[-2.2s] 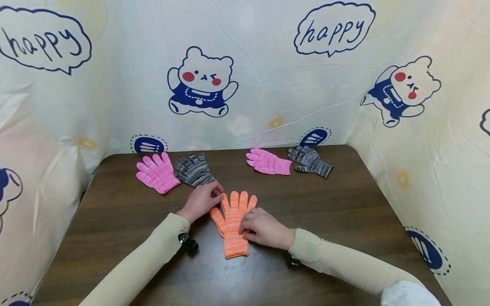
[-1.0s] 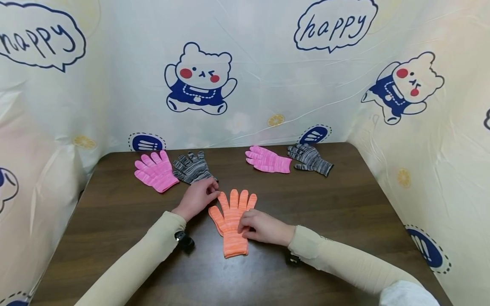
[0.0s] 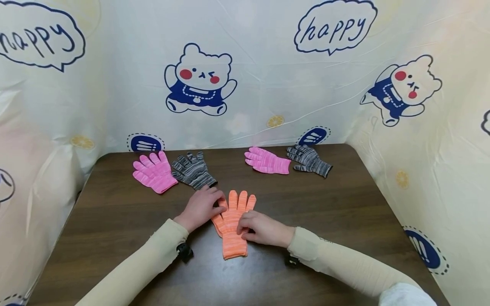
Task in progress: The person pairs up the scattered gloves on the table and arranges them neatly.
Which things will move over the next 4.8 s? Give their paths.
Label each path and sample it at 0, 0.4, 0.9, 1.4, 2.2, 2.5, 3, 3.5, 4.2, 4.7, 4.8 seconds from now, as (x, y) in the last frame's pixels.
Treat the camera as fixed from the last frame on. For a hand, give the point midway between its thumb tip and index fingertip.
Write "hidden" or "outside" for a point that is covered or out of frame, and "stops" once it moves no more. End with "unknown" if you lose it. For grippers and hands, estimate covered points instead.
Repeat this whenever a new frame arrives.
stacked pair of orange gloves: (232, 223) (231, 222) (231, 223) (232, 222) (232, 222) (232, 222) (233, 222) (236, 222) (232, 222) (214, 226) (210, 227)
left hand: (218, 206) (208, 211) (202, 211) (213, 230) unknown
right hand: (233, 237) (233, 238) (233, 237) (233, 237) (232, 237) (232, 237) (232, 236) (240, 221) (251, 212) stops

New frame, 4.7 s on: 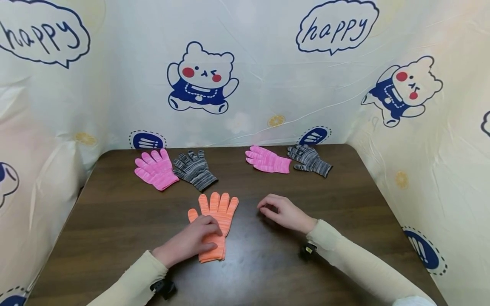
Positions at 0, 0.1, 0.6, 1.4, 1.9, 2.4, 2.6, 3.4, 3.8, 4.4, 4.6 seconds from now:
stacked pair of orange gloves: (214, 223) (210, 224) (189, 231) (158, 238) stops
left hand: (212, 243) (209, 244) (187, 251) (155, 258) stops

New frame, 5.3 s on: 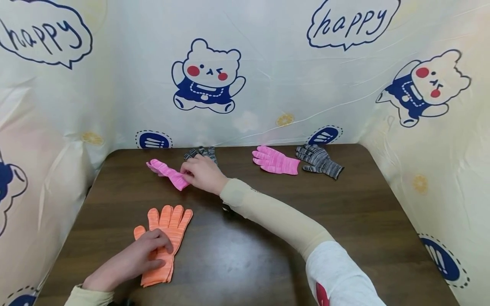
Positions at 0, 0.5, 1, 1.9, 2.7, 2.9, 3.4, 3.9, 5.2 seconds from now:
stacked pair of orange gloves: (162, 240) (162, 240) (162, 240) (162, 240) (172, 235) stops
pink knit glove: (170, 173) (174, 174) (193, 185) (240, 198) (245, 215) (244, 221) (241, 226) stops
right hand: (174, 177) (180, 178) (201, 188) (247, 203) (247, 224) (245, 232) (238, 241) (232, 242) (243, 225)

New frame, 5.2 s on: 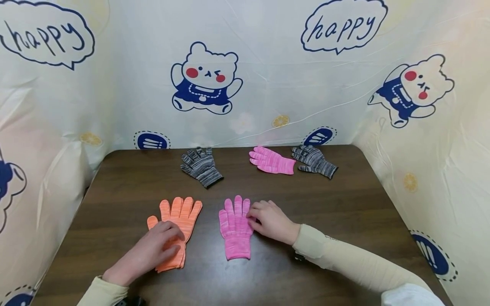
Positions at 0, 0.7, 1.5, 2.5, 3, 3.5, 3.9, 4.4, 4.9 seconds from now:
left hand: (175, 246) (220, 245) (233, 254) stops
right hand: (240, 222) (239, 221) (241, 220) (246, 207) (267, 171) (269, 166) stops

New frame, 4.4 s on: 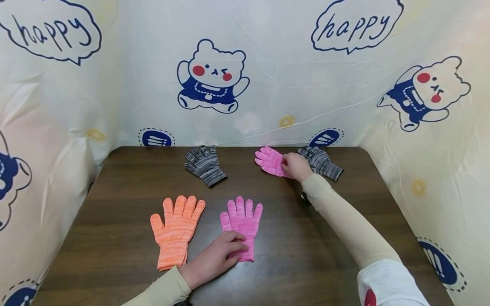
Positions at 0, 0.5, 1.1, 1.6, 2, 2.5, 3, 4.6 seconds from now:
pink knit glove: (276, 162) (275, 165) (275, 169) (271, 172) (264, 181) (255, 196) (250, 213) (238, 228)
left hand: (239, 255) (239, 255) (239, 256) (237, 257) (236, 258) (235, 257) (235, 257) (227, 264)
right hand: (275, 165) (275, 166) (272, 167) (269, 170) (262, 178) (253, 194) (249, 208) (234, 230)

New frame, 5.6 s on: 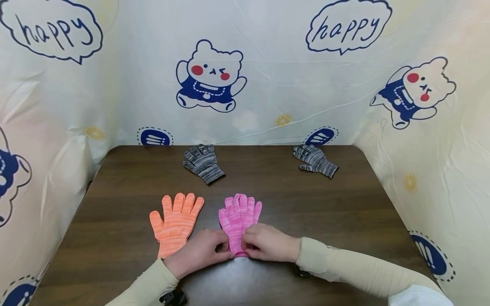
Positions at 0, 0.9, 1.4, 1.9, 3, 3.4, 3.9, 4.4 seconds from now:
left hand: (221, 255) (230, 259) (227, 257) (228, 258) (237, 252) stops
right hand: (239, 252) (239, 255) (242, 253) (241, 253) (242, 201) (249, 200) (252, 204) (252, 203)

